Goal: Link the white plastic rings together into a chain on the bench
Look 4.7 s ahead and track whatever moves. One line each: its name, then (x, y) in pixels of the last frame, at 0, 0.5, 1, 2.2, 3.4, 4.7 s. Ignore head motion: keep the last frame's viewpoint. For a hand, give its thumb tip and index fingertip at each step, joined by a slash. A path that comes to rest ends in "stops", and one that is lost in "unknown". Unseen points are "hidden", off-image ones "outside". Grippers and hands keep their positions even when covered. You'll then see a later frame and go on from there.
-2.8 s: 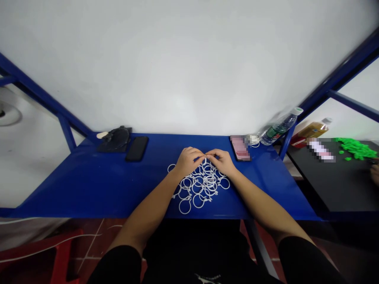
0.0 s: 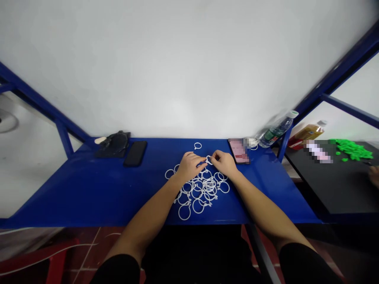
white plastic ring: (210, 160) (205, 164) (201, 161) (205, 159) (200, 140) (200, 140)
left hand: (207, 163)/(207, 161) (204, 163)/(206, 165) (200, 167)/(202, 164) (203, 162)/(203, 164) (202, 166)/(200, 166) (205, 160)/(204, 161)
right hand: (211, 157)/(213, 161) (207, 163)/(204, 163) (205, 165)/(200, 165) (207, 160)/(205, 162) (204, 161)/(201, 155) (205, 161)/(204, 159)

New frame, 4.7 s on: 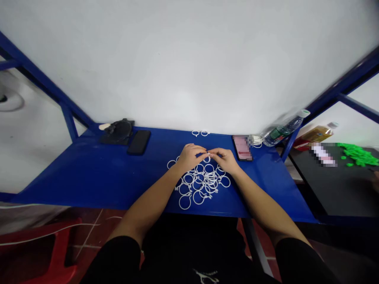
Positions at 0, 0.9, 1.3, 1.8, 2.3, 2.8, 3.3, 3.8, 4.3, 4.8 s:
white plastic ring: (207, 158) (203, 138) stops
white plastic ring: hidden hidden hidden (221, 161) (210, 157) (205, 154) (197, 150) (190, 146) (192, 137) (192, 137)
left hand: (208, 154)/(207, 154) (206, 157)/(205, 155) (205, 160)/(204, 157) (203, 162)/(204, 162) (211, 162)/(210, 150) (207, 157)/(208, 149) (199, 153)/(199, 146) (193, 149)/(191, 146) (196, 150)/(194, 145) (200, 150)/(200, 147)
right hand: (209, 154)/(207, 153) (212, 151)/(211, 149) (206, 154)/(204, 145) (217, 162)/(214, 161) (212, 153)/(212, 155) (211, 153)/(208, 151) (209, 154)/(207, 150) (208, 164)/(207, 164) (208, 166)/(207, 164) (212, 162)/(213, 163)

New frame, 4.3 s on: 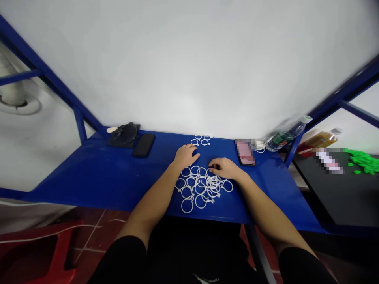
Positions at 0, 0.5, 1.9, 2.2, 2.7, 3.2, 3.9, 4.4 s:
white plastic ring: (211, 172) (213, 169) (216, 148) (220, 147) (217, 142) (216, 142) (212, 141) (212, 141)
white plastic ring: hidden hidden hidden (202, 171) (204, 171) (205, 170) (207, 164) (209, 156)
left hand: (199, 154)/(197, 149) (203, 154)/(203, 151) (210, 161)/(211, 154) (205, 167)/(205, 167) (202, 166)/(202, 169) (203, 165)/(203, 167) (205, 158)/(205, 160) (208, 157)/(209, 153)
right hand: (211, 170)/(209, 168) (215, 166)/(215, 167) (221, 150)/(219, 150) (222, 150)/(222, 151) (218, 155)/(213, 151) (216, 155)/(213, 145) (216, 154)/(212, 149) (214, 160)/(210, 157)

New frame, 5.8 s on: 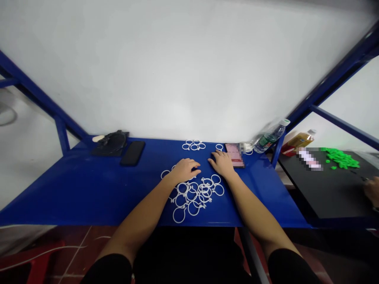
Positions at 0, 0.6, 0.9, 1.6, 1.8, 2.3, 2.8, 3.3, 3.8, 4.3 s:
white plastic ring: (219, 147) (216, 147) (210, 145) (209, 141) (206, 143) stops
white plastic ring: hidden hidden hidden hidden hidden (215, 178) (203, 162) (204, 166) (201, 160) (206, 154)
left hand: (200, 171)/(200, 167) (200, 171)/(200, 166) (200, 171)/(200, 166) (202, 171)/(200, 166) (201, 171)/(200, 166) (203, 175)/(202, 171) (202, 165)/(202, 159) (201, 164)/(201, 166) (199, 162)/(199, 163) (201, 168)/(201, 166)
right hand: (209, 159)/(211, 153) (209, 154)/(212, 152) (208, 149)/(209, 145) (210, 146)/(211, 138) (211, 145)/(213, 137) (219, 173)/(211, 170) (207, 160)/(206, 160) (206, 162)/(205, 161) (202, 165)/(198, 160) (209, 157)/(207, 154)

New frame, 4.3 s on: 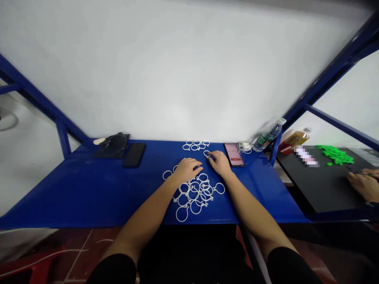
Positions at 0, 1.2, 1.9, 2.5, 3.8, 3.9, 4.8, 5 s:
white plastic ring: (203, 177) (204, 176) (205, 170) (204, 167) (198, 156) (199, 156) (202, 151) (202, 151)
left hand: (202, 167)/(202, 166) (204, 174)/(204, 172) (201, 169)/(201, 168) (198, 165)/(200, 162) (198, 166)/(196, 164) (197, 166)/(195, 163) (193, 164)/(193, 167) (195, 160)/(195, 163)
right hand: (209, 157)/(207, 154) (212, 174)/(204, 173) (206, 175)/(209, 173) (204, 171)/(201, 165) (202, 165)/(197, 158) (201, 166)/(197, 156) (197, 168)/(194, 162) (198, 167)/(194, 162)

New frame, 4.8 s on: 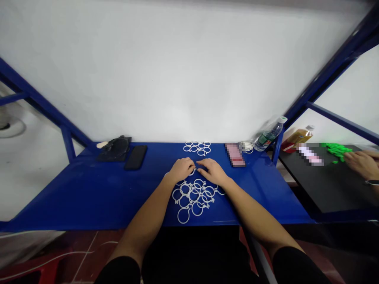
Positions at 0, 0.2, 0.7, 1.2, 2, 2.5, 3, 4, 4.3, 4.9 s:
white plastic ring: (191, 170) (194, 167) (198, 169) (196, 160) (196, 154) stops
white plastic ring: hidden hidden hidden hidden hidden (202, 173) (205, 164) (201, 161) (187, 154) (189, 156)
left hand: (194, 166)/(194, 168) (195, 162)/(196, 165) (201, 166)/(200, 167) (198, 161)/(199, 162) (194, 166)/(194, 162) (195, 169)/(194, 164) (206, 172)/(205, 166) (197, 159)/(198, 161) (186, 154)/(187, 155) (191, 162)/(188, 161)
right hand: (198, 170)/(195, 164) (199, 168)/(195, 164) (202, 166)/(201, 167) (203, 164)/(201, 164) (200, 170)/(199, 169) (202, 170)/(202, 172) (207, 163)/(209, 168) (202, 165)/(202, 165) (202, 165)/(200, 163) (204, 175)/(199, 174)

